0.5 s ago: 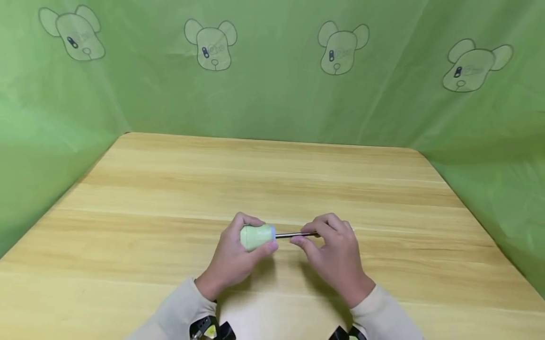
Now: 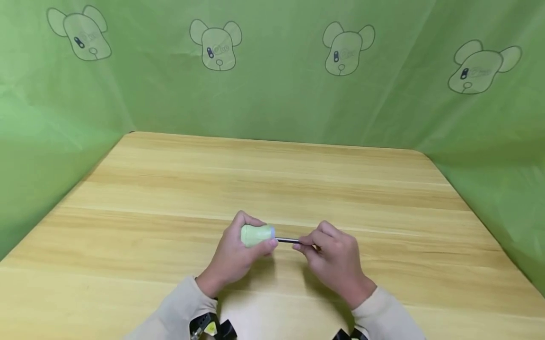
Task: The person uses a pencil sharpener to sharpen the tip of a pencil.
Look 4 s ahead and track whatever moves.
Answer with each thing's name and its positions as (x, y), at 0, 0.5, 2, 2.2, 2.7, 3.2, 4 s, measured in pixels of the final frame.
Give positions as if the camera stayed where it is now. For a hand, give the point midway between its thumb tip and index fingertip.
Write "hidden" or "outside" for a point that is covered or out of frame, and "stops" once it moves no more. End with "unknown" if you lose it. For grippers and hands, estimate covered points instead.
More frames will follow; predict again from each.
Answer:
left hand: (282, 233) (288, 241) (285, 237) (285, 238) (286, 239) (284, 235) (289, 242)
right hand: (309, 242) (315, 255) (314, 244) (313, 247) (313, 247) (313, 240) (313, 249)

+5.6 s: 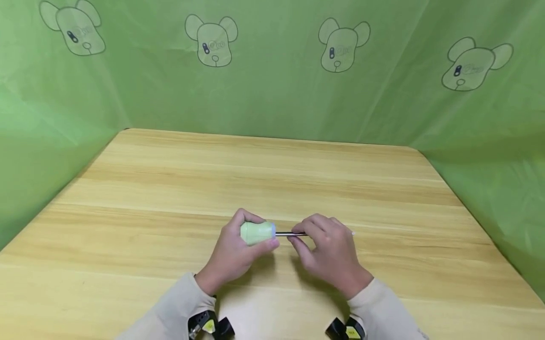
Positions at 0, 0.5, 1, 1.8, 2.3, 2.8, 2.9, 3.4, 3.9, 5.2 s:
green pencil sharpener with blue top: (258, 232) (257, 231) (260, 233) (255, 234) (253, 230) (247, 225) (247, 226) (252, 231) (242, 220) (244, 224)
dark striped pencil: (309, 233) (309, 236) (310, 231) (305, 240) (305, 233) (300, 228) (300, 230) (303, 239) (296, 225) (298, 231)
left hand: (283, 231) (281, 231) (285, 233) (280, 232) (278, 229) (273, 225) (273, 225) (276, 229) (267, 219) (271, 222)
right hand: (305, 233) (305, 236) (308, 236) (307, 238) (315, 233) (317, 229) (316, 231) (318, 233) (316, 224) (314, 230)

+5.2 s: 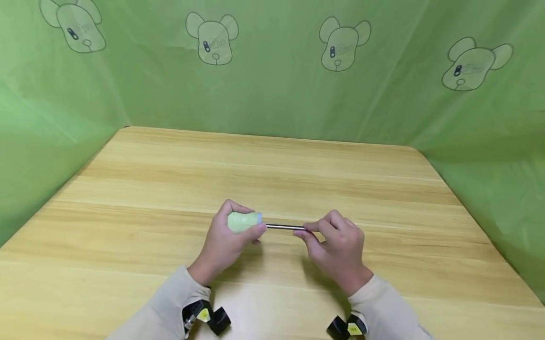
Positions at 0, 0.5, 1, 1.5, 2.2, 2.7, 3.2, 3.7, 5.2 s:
green pencil sharpener with blue top: (244, 222) (252, 231) (243, 219) (250, 229) (247, 222) (251, 229) (246, 220) (248, 224) (249, 225)
dark striped pencil: (298, 229) (301, 243) (297, 223) (299, 244) (301, 227) (301, 244) (300, 223) (299, 234) (301, 233)
left hand: (271, 220) (277, 230) (270, 217) (275, 228) (272, 220) (276, 227) (274, 218) stops
right hand: (314, 228) (313, 243) (309, 225) (310, 244) (309, 227) (308, 244) (305, 224) (304, 238) (305, 233)

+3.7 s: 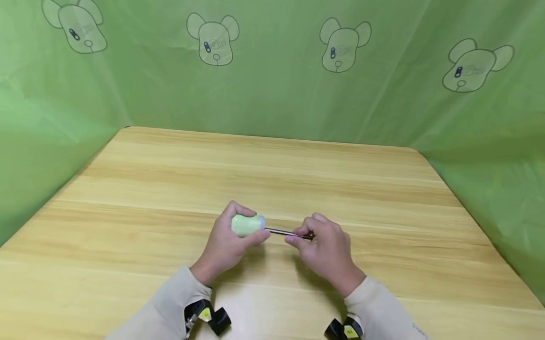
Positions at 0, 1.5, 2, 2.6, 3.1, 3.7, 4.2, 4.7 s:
dark striped pencil: (299, 235) (300, 235) (304, 231) (301, 232) (305, 235) (300, 231) (302, 235) (303, 247)

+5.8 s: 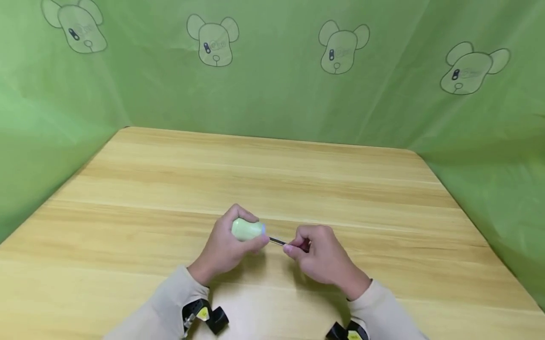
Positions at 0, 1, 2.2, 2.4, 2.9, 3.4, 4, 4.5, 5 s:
green pencil sharpener with blue top: (248, 230) (251, 229) (256, 232) (251, 225) (252, 226) (254, 229) (251, 226) (258, 239) (252, 229)
dark striped pencil: (297, 248) (303, 239) (305, 246) (304, 231) (304, 236) (307, 235) (305, 230) (307, 255) (304, 239)
left hand: (276, 229) (277, 227) (282, 230) (277, 224) (277, 224) (279, 226) (277, 224) (284, 240) (279, 227)
right hand: (303, 251) (305, 244) (307, 247) (303, 234) (303, 235) (304, 234) (305, 233) (307, 254) (300, 238)

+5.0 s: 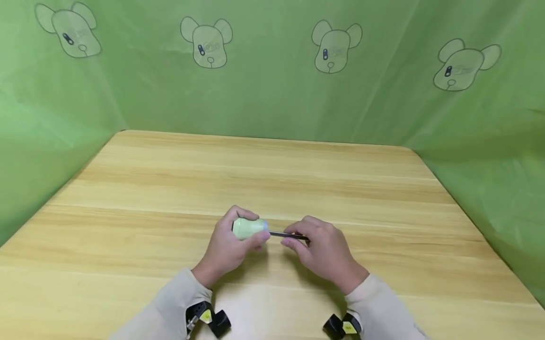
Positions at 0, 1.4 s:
green pencil sharpener with blue top: (250, 229) (236, 219)
dark striped pencil: (301, 237) (308, 220)
left hand: (276, 227) (257, 217)
right hand: (297, 237) (319, 221)

